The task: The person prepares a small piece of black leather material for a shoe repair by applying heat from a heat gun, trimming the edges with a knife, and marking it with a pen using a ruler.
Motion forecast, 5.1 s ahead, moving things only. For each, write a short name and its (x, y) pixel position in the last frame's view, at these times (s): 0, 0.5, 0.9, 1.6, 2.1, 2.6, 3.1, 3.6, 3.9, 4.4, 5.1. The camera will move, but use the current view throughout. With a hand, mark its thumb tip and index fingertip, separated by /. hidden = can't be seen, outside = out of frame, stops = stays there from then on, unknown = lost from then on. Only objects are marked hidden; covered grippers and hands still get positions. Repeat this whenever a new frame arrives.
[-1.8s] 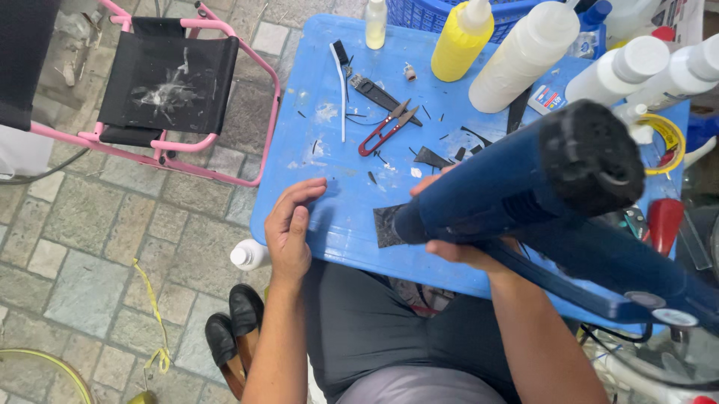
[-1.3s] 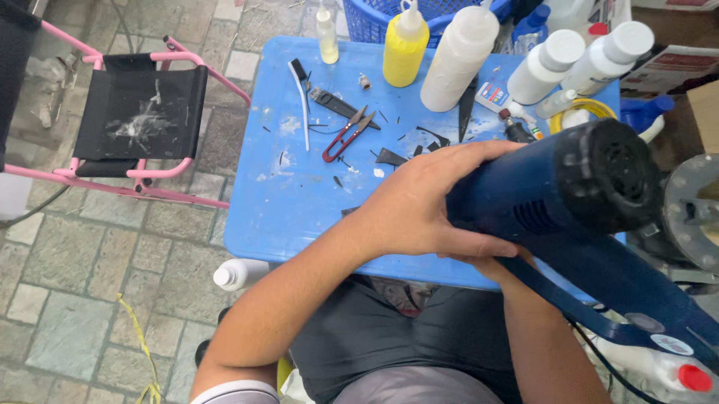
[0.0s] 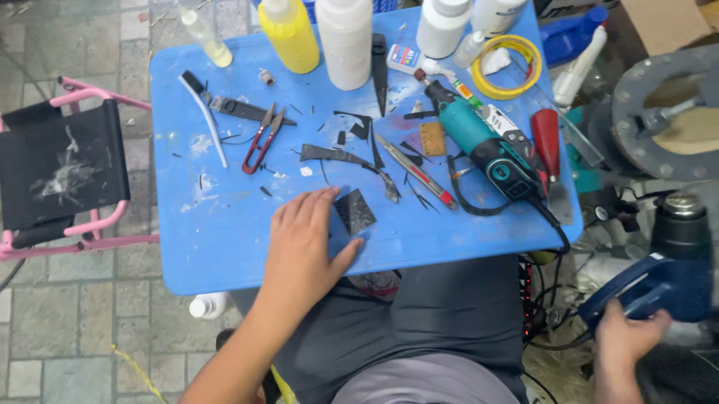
smooth black leather square: (355, 211) (340, 217) (333, 219) (265, 229) (287, 227) (275, 225) (277, 225) (280, 224) (279, 223) (293, 236) (327, 234)
textured black leather square: (287, 227) (287, 227) (287, 227) (287, 227) (287, 227) (287, 227) (287, 227) (287, 227) (287, 229) (298, 239) (328, 234)
left hand: (359, 239)/(332, 184) (351, 242)/(337, 194) (345, 241)/(338, 206) (248, 228)/(242, 218) (229, 224)/(213, 201) (270, 256)/(246, 220) (271, 252)/(253, 220) (272, 247)/(259, 220) (273, 245)/(257, 216) (294, 245)/(276, 235) (322, 247)/(318, 220)
right hand: (613, 290)/(653, 292) (509, 263)/(510, 275) (508, 307)/(521, 318) (310, 234)/(297, 226) (307, 244)/(291, 221) (303, 236)/(280, 223) (302, 238)/(281, 226) (305, 237)/(281, 226) (307, 237)/(285, 223) (297, 240)/(294, 222) (333, 227)/(329, 220)

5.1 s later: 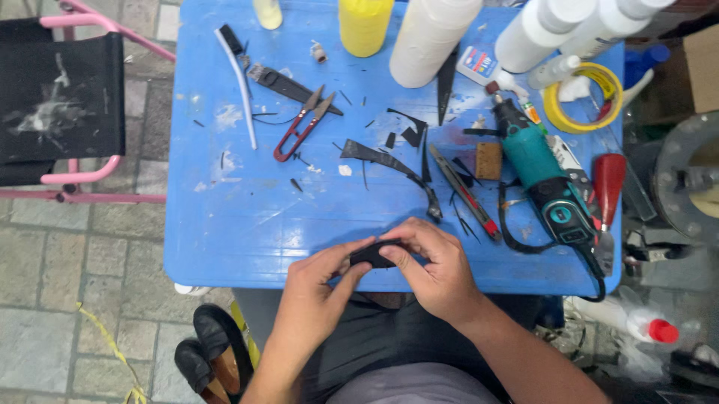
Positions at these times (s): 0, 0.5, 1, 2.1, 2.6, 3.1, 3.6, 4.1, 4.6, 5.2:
smooth black leather square: (374, 255) (352, 239) (325, 216) (332, 198) (326, 199) (347, 208) (368, 251) (349, 242) (356, 237) (370, 243)
textured black leather square: (374, 255) (352, 241) (325, 216) (335, 200) (328, 201) (347, 208) (369, 251) (349, 242) (356, 237) (370, 243)
red-handled scraper: (607, 204) (607, 204) (612, 199) (409, 211) (376, 215) (410, 201) stops
left hand: (365, 268)/(365, 237) (288, 232)/(284, 218) (339, 234)/(318, 205) (318, 218)/(306, 186) (308, 214)/(304, 191) (343, 220)/(326, 198) (363, 263)/(354, 243) (341, 244)/(340, 230) (350, 244)/(343, 225) (327, 253)/(345, 165)
right hand: (386, 251)/(383, 242) (586, 223)/(593, 218) (609, 249)/(629, 248) (423, 242)/(422, 206) (395, 243)/(394, 213) (424, 226)/(432, 192) (372, 251)/(372, 240) (361, 256)/(361, 246) (364, 237)/(360, 219) (374, 239)/(338, 183)

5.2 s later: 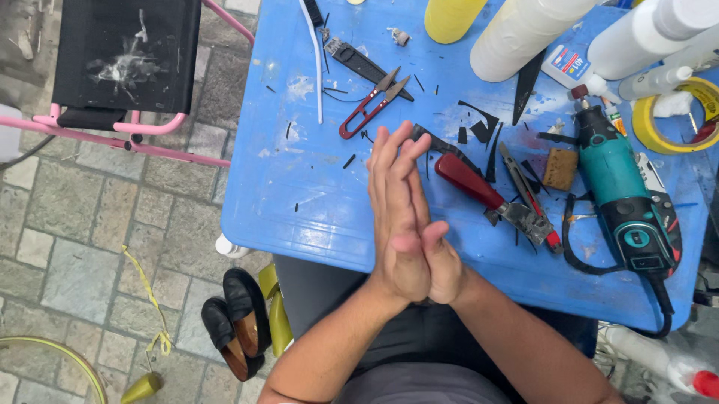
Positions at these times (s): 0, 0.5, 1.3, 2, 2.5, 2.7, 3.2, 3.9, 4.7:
smooth black leather square: (430, 232) (444, 240) (446, 240) hidden hidden hidden (433, 226) (440, 230) (424, 227)
textured black leather square: (430, 232) (444, 240) (446, 240) hidden hidden hidden (433, 226) (440, 230) (424, 227)
left hand: (402, 236)/(419, 146) (439, 238)/(447, 206) (357, 199)/(375, 199) (482, 314)/(435, 180) (537, 287)/(487, 200) (513, 297)/(463, 178) (468, 254)/(423, 128) (430, 238)/(421, 220) (417, 229)/(413, 212)
right hand: (443, 229)/(403, 164) (503, 179)/(400, 159) (436, 193)/(409, 213) (464, 164)/(386, 138) (511, 163)/(443, 123) (487, 172)/(418, 124) (481, 180)/(414, 134) (444, 229)/(438, 221) (426, 244)/(430, 221)

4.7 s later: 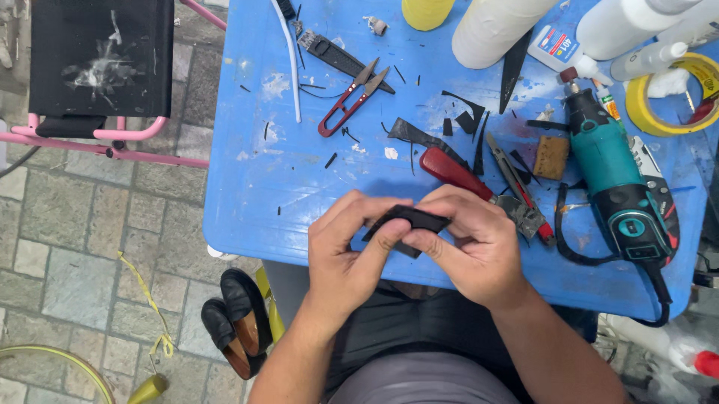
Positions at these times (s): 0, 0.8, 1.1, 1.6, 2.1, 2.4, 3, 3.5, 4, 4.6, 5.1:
smooth black leather square: (409, 226) (425, 239) (393, 227) (401, 217) (409, 206) (414, 200) (393, 186) (413, 197) (426, 221) (444, 202) (439, 219)
textured black leather square: (409, 226) (425, 239) (393, 227) (401, 217) (409, 206) (414, 200) (393, 186) (413, 197) (426, 221) (444, 202) (439, 219)
left hand: (402, 227)/(397, 211) (416, 185)/(397, 162) (366, 224)/(406, 121) (557, 333)/(536, 170) (503, 271)/(457, 95) (403, 235)/(439, 92) (370, 114)/(402, 81) (399, 194)/(416, 170) (409, 205)/(429, 189) (421, 212)/(426, 178) (410, 214)/(408, 200)
right hand: (412, 242)/(415, 219) (457, 208)/(393, 134) (417, 221)/(383, 148) (516, 173)/(424, 95) (466, 170)/(379, 95) (464, 155)/(378, 101) (382, 225)/(382, 167) (427, 206)/(424, 195) (429, 214)/(431, 207) (455, 199)/(461, 193) (452, 213)/(447, 206)

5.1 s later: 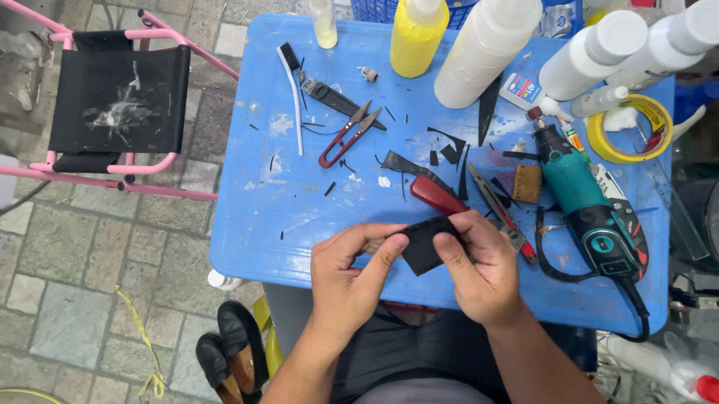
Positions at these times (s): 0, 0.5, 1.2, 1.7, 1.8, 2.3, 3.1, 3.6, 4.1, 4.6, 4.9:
smooth black leather square: (428, 244) (415, 250) (424, 243) (413, 250) (418, 258) (418, 272) (404, 271) hidden hidden hidden hidden
textured black leather square: (428, 244) (415, 250) (424, 243) (413, 250) (418, 258) (418, 272) (404, 271) hidden hidden hidden hidden
left hand: (403, 238)/(401, 227) (408, 245)/(409, 233) (413, 254)/(407, 236) (415, 265)/(411, 278) (427, 279)/(415, 306) (432, 303)/(424, 301) (387, 226)/(400, 208) (513, 276)/(467, 164) (485, 232)/(407, 158) (489, 224)/(445, 208) (473, 226)/(438, 219)
right hand: (440, 238)/(436, 233) (429, 250)/(427, 241) (431, 249)/(429, 241) (429, 252)/(423, 250) (435, 252)/(424, 255) (436, 264)/(417, 287) (466, 243)/(395, 186) (460, 184)/(394, 127) (475, 199)/(414, 142) (477, 196)/(416, 150) (466, 201)/(400, 157)

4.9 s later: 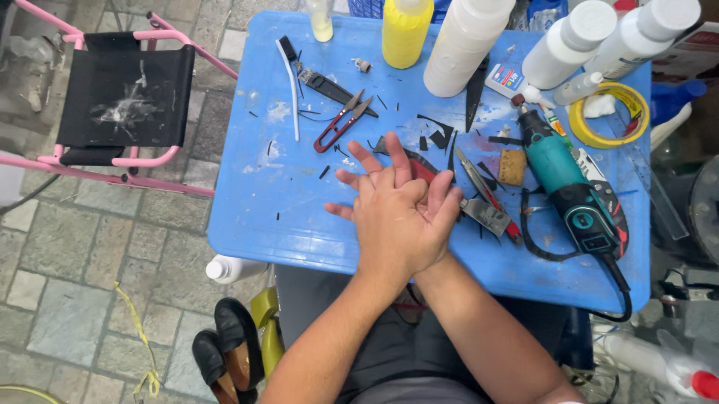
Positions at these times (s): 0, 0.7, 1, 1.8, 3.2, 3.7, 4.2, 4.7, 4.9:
smooth black leather square: hidden hidden (408, 229) (389, 202) (362, 200) (384, 225) (373, 219) (375, 194) (380, 197)
textured black leather square: hidden hidden (408, 229) (389, 202) (362, 200) (384, 225) (373, 219) (375, 194) (380, 197)
red and silver utility knife: (485, 193) (485, 193) (485, 193) (485, 193) (479, 188) (456, 224) (424, 221) (408, 203) (401, 196)
left hand: (459, 199)/(427, 197) (435, 251)/(419, 202) (395, 231)/(407, 213) (395, 234)/(395, 195) (362, 222)/(352, 197) (384, 237)/(373, 217) (377, 230)/(359, 201) (384, 215)/(365, 182) (385, 218)/(367, 183)
right hand: (452, 174)/(390, 135) (455, 170)/(391, 161) (443, 185)/(399, 169) (394, 230)/(383, 201) (477, 200)/(488, 178) (426, 241)/(430, 222) (411, 234)/(415, 214) (403, 207)/(403, 185) (397, 204)/(397, 183)

